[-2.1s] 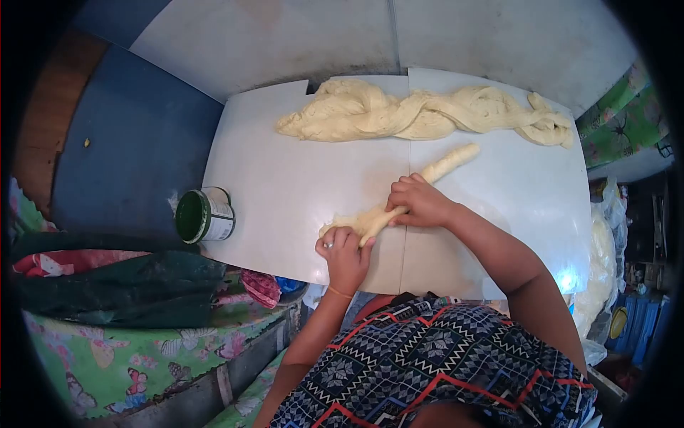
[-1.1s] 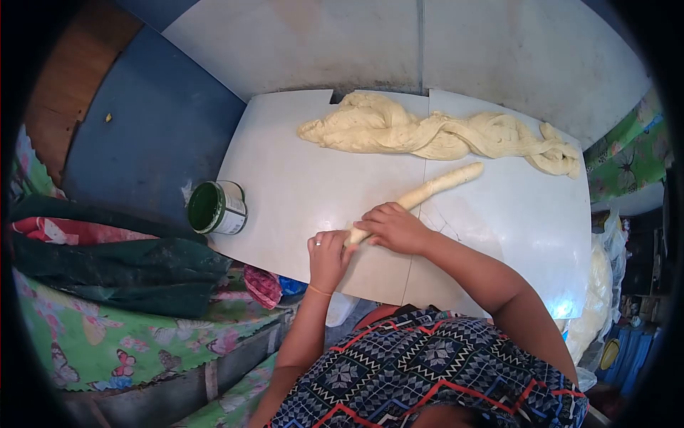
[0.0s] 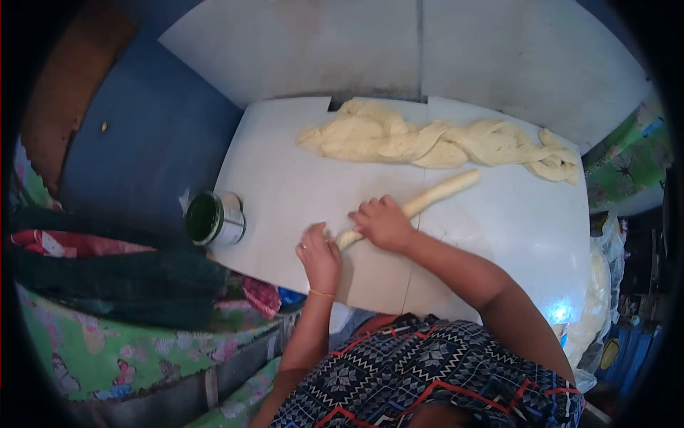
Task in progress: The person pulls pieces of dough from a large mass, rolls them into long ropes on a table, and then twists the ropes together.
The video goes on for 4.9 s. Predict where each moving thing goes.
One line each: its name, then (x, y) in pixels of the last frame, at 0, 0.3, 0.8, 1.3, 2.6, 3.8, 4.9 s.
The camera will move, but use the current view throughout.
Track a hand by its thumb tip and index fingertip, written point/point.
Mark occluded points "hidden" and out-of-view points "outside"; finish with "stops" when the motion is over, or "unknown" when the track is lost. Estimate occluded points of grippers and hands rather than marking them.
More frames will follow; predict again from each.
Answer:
short rolled dough rope: (406, 210) (418, 194) (431, 233) (462, 238) (544, 304) hidden hidden
left hand: (338, 243)/(328, 228) (355, 206)/(334, 187) (394, 300)/(390, 270) (402, 255)/(398, 239) (527, 313)/(535, 297) (524, 266)/(521, 233) (458, 182)/(442, 146)
right hand: (358, 229)/(358, 220) (362, 217)/(350, 194) (417, 282)/(407, 252) (525, 242)/(529, 216) (536, 321)/(540, 311) (532, 260)/(541, 229) (527, 94)/(529, 94)

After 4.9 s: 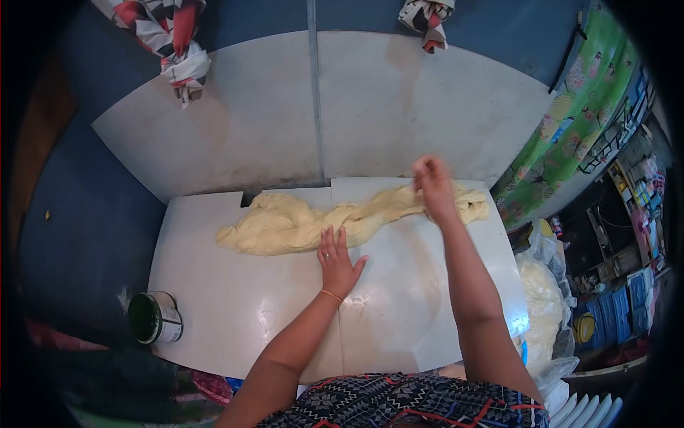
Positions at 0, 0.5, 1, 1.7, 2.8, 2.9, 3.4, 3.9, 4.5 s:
long dough strip: hidden (398, 213) (363, 232) (386, 308) (376, 322) (376, 323) (416, 329) (419, 343) (418, 341)
left hand: (366, 257)/(344, 229) (389, 228)/(386, 215) (296, 275)/(276, 261) (277, 302)/(273, 271) (447, 337)/(445, 304) (471, 328)/(472, 294) (494, 319)/(494, 309) (469, 330)/(472, 308) (476, 325)/(476, 308)
right hand: (414, 165)/(418, 163) (414, 256)/(416, 211) (449, 189)/(445, 183) (456, 346)/(459, 313) (471, 318)/(478, 297) (471, 318)/(474, 299) (514, 314)/(508, 305) (513, 309)/(512, 298) (505, 323)/(501, 307)

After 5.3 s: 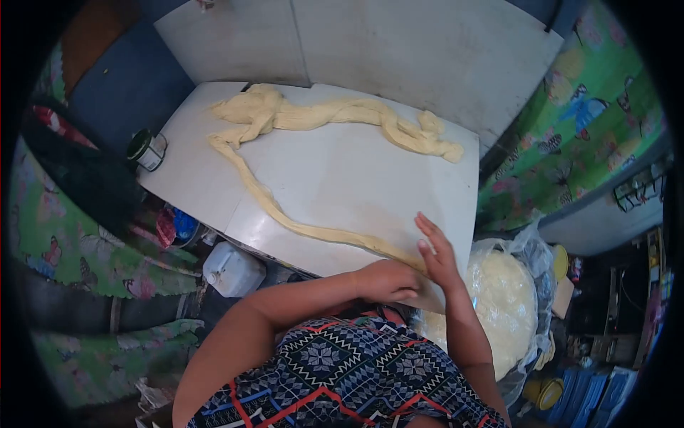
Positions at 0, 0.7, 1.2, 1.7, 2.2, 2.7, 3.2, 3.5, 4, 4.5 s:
long dough strip: (299, 228) (272, 195) (245, 194) (231, 165) (243, 191) (270, 205) (303, 219) (318, 226) stops
left hand: (412, 300)/(413, 286) (253, 167)/(248, 170) (217, 166)/(208, 168) (200, 132)/(199, 128) (189, 157)/(188, 147) (217, 167)/(214, 151) (371, 262)/(389, 237) (428, 299)/(446, 262) (447, 311)/(466, 276) (415, 312)/(437, 285)

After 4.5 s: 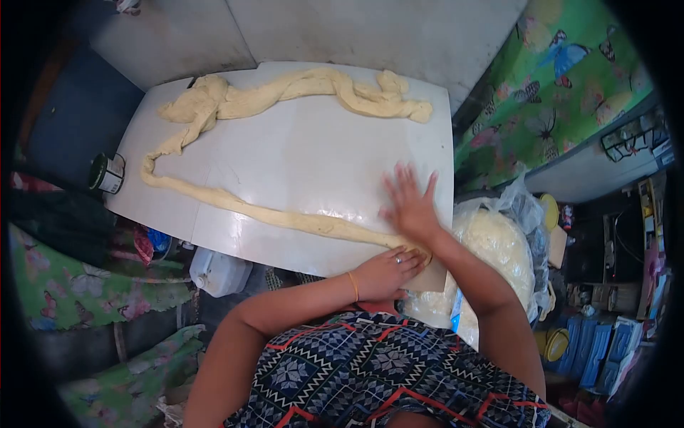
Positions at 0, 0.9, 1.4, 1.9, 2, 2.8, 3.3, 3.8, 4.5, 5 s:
long dough strip: (276, 217) (269, 216) (255, 214) (238, 207) (237, 206) (217, 198) (214, 197) (201, 194) (193, 191) (192, 191)
left hand: (400, 292)/(420, 260) (386, 287)/(395, 256) (353, 257)/(345, 229) (345, 259)/(343, 239) (343, 262)/(341, 238) (297, 253)/(293, 229) (249, 244)/(251, 216) (223, 238)/(226, 215) (207, 224)/(207, 211) (201, 224)/(202, 207)
right hand: (381, 209)/(384, 176) (354, 191)/(362, 159) (329, 190)/(335, 156) (302, 176)/(304, 145) (296, 178)/(299, 147) (259, 177)/(258, 145) (253, 168)/(257, 138) (238, 155)/(243, 127) (209, 168)/(211, 143) (195, 156)/(195, 130)

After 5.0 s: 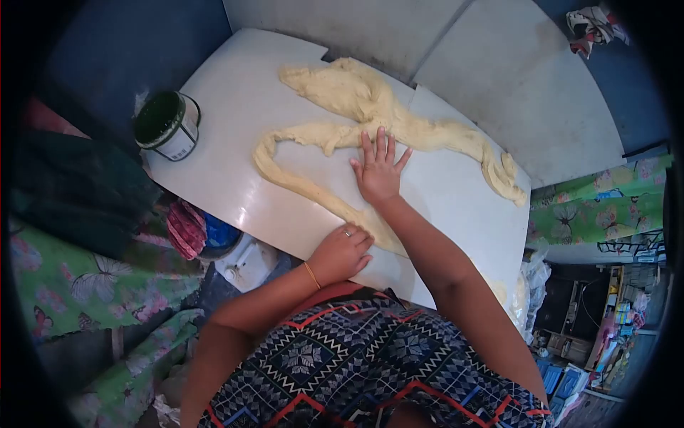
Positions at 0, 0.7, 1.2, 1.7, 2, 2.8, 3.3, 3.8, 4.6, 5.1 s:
long dough strip: (351, 214) (327, 204) (308, 196) (323, 205) (345, 212) (436, 258) (439, 266) (420, 252) (435, 261) (429, 256)
left hand: (367, 260)/(371, 241) (327, 225)/(322, 205) (327, 219)/(323, 207) (326, 221)/(324, 209) (326, 220)/(326, 208) (456, 300)/(462, 287) (495, 309)/(499, 300) (504, 299)/(505, 293) (497, 296)/(497, 290) (490, 290)/(492, 282)
right hand: (350, 167)/(365, 138) (302, 160)/(305, 131) (275, 165)/(266, 143) (271, 156)/(251, 141) (292, 155)/(275, 138) (509, 264)/(514, 244) (503, 259)/(518, 244) (505, 299)/(508, 286) (500, 293)/(502, 285) (504, 277)/(504, 269)

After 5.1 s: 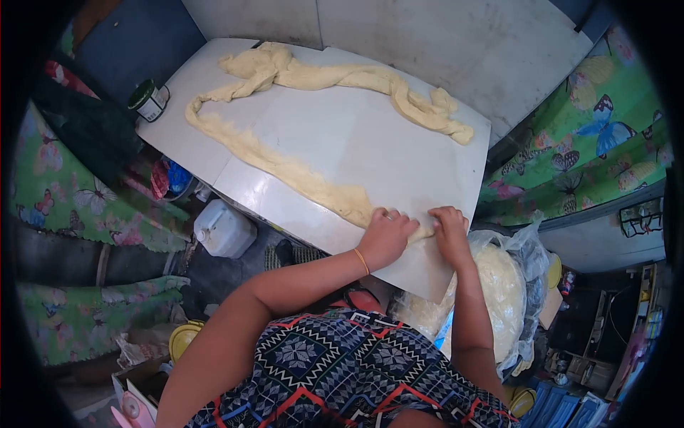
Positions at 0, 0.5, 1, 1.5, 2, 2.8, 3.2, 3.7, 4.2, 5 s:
long dough strip: (294, 174) (289, 174) (286, 171) (286, 171) (281, 167) (267, 158) (265, 158) (255, 152) (244, 144) (237, 140)
left hand: (405, 240)/(408, 228) (407, 250)/(407, 236) (398, 240)/(394, 227) (380, 227)/(375, 216) (358, 207)/(351, 198) (343, 209)/(336, 198) (335, 208)/(331, 196) (319, 199)/(314, 193) (303, 190)/(301, 177) (283, 171)/(287, 158)
right hand: (434, 227)/(431, 215) (423, 236)/(422, 221) (412, 221)/(411, 219) (395, 213)/(395, 207) (383, 190)/(385, 186) (361, 195)/(363, 185) (350, 197)/(349, 189) (345, 190)/(346, 183) (330, 170)/(336, 166) (305, 162)/(304, 151)

